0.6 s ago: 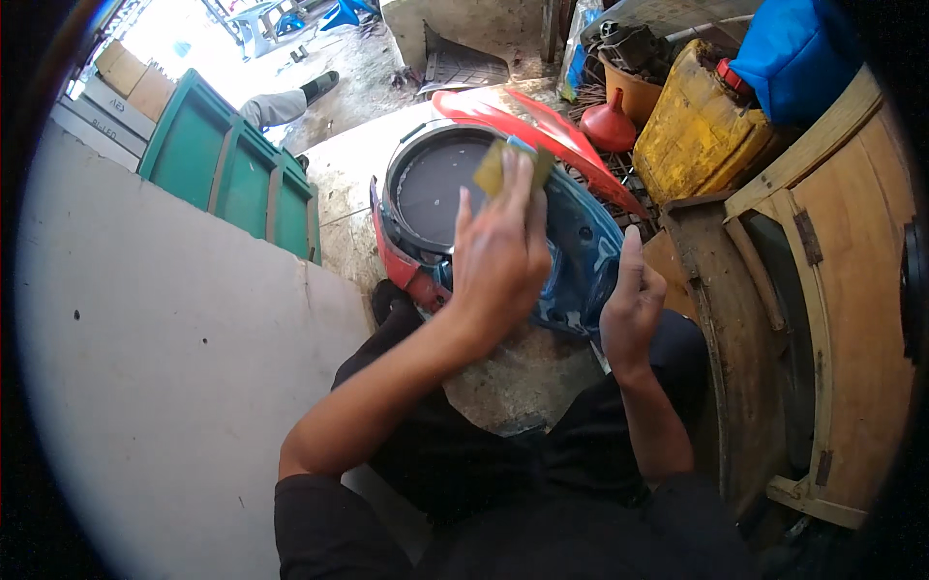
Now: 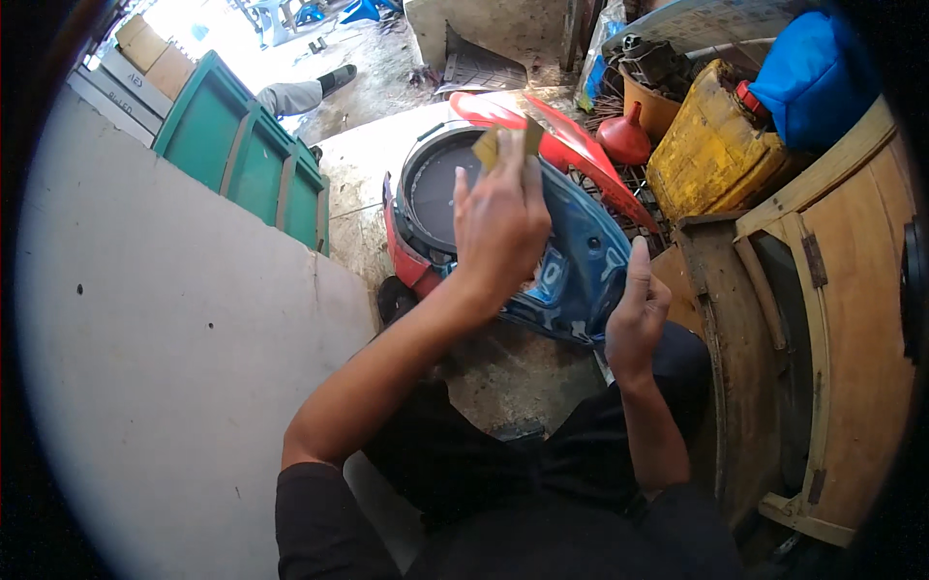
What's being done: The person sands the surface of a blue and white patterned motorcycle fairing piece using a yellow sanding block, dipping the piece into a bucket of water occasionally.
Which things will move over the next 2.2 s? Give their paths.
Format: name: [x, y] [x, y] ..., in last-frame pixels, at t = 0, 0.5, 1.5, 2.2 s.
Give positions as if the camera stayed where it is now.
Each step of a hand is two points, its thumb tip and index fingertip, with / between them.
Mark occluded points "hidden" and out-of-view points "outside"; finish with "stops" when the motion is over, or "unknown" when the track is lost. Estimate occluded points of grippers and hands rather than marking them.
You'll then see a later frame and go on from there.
yellow sanding block: [508, 146] [509, 155] [558, 198] [522, 166]
blue and white patterned motorcycle fairing: [566, 254] [568, 258] [596, 261] [575, 259]
left hand: [535, 167]/[510, 129] [534, 182]/[513, 154] [575, 240]/[561, 180] [550, 208]/[543, 150]
right hand: [643, 248]/[615, 293] [642, 249]/[611, 287] [656, 245]/[621, 278] [657, 244]/[613, 252]

